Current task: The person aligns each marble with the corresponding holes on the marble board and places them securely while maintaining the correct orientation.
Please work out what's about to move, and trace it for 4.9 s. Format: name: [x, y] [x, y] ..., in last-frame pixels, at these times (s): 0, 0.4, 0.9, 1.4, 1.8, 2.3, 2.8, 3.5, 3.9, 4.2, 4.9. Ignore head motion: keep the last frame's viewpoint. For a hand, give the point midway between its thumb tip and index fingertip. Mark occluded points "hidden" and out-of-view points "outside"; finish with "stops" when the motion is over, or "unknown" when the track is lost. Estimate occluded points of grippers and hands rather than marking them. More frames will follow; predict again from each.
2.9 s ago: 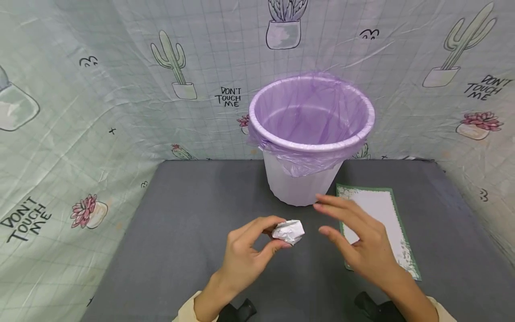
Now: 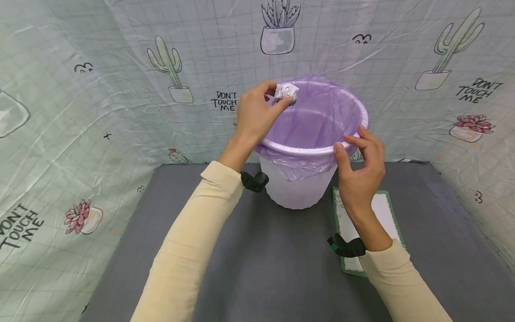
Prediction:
white paper with green floral border: [370, 231] [370, 231] [370, 231] [370, 231] [370, 231] [370, 231] [370, 231] [365, 232] [361, 231] [359, 230] [334, 238]
left hand: [286, 94] [288, 94] [287, 106] [277, 179] [296, 243] [306, 270] [305, 277] [302, 274] [300, 274] [300, 273] [291, 259]
right hand: [341, 140] [342, 140] [344, 142] [368, 163] [360, 212] [344, 257] [344, 266] [356, 264] [363, 266] [363, 270] [350, 292]

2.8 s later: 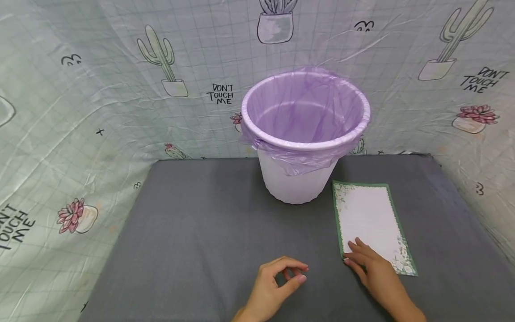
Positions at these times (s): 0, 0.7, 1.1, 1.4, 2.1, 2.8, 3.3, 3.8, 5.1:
white paper with green floral border: [371, 227] [367, 229] [362, 227] [360, 228] [335, 238] [298, 288] [302, 284] [292, 253] [293, 276]
left hand: [305, 275] [301, 272] [300, 271] [300, 271] [290, 256] [258, 239] [253, 241] [260, 245] [277, 259]
right hand: [344, 261] [356, 260] [363, 261] [363, 265] [351, 289] [370, 302] [369, 268] [335, 276] [323, 260]

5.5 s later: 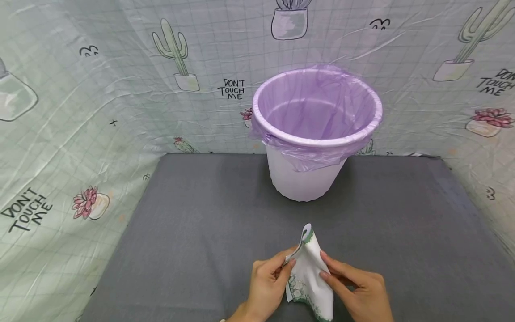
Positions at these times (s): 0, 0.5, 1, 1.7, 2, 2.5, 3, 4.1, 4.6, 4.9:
white paper with green floral border: [309, 273] [309, 275] [305, 270] [309, 274] [295, 257] [301, 262] [302, 268] [296, 272] stops
left hand: [295, 257] [309, 275] [300, 264] [306, 272] [283, 257] [286, 265] [297, 274] [299, 273] [294, 274] [294, 273]
right hand: [322, 267] [316, 267] [315, 268] [315, 272] [328, 282] [323, 293] [310, 287] unknown

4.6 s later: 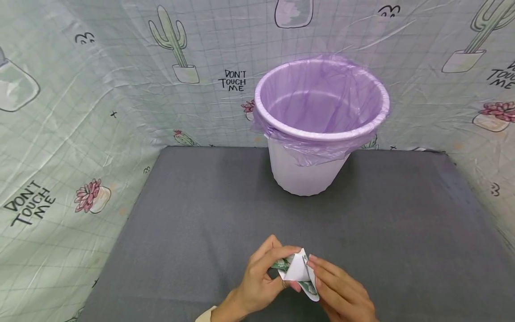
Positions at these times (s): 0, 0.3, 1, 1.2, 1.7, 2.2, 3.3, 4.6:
white paper with green floral border: [298, 272] [297, 269] [300, 271] [302, 269] [312, 271] [307, 270] [299, 267] [311, 259]
left hand: [298, 271] [297, 271] [302, 286] [303, 287] [299, 274] [299, 275] [290, 263] [302, 259]
right hand: [313, 287] [311, 285] [310, 291] [311, 290] [322, 275] [316, 274] [303, 264] [307, 258]

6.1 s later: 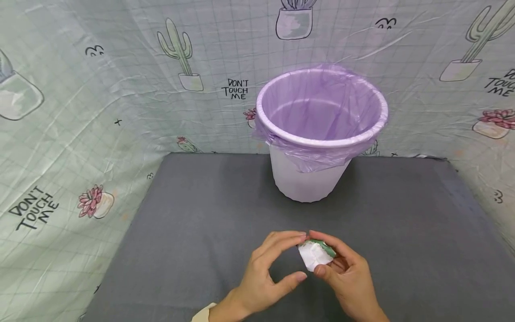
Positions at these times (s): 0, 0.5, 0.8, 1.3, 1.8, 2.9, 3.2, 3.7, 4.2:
white paper with green floral border: [315, 254] [313, 255] [312, 261] [315, 259] [308, 265] [318, 279] [315, 268] [318, 261] [319, 257]
right hand: [312, 253] [310, 258] [309, 265] [312, 261] [316, 272] [313, 283] [307, 272] [313, 264] [315, 259]

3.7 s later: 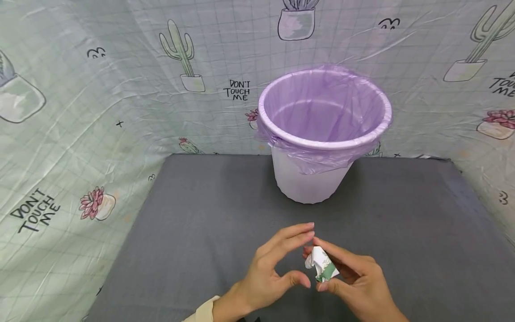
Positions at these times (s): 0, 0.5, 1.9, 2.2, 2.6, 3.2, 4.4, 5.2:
white paper with green floral border: [322, 264] [323, 260] [314, 264] [310, 253] [313, 253] [314, 265] [308, 263] [313, 260]
left hand: [310, 259] [323, 265] [313, 261] [311, 251] [316, 251] [315, 264] [310, 263] [318, 259]

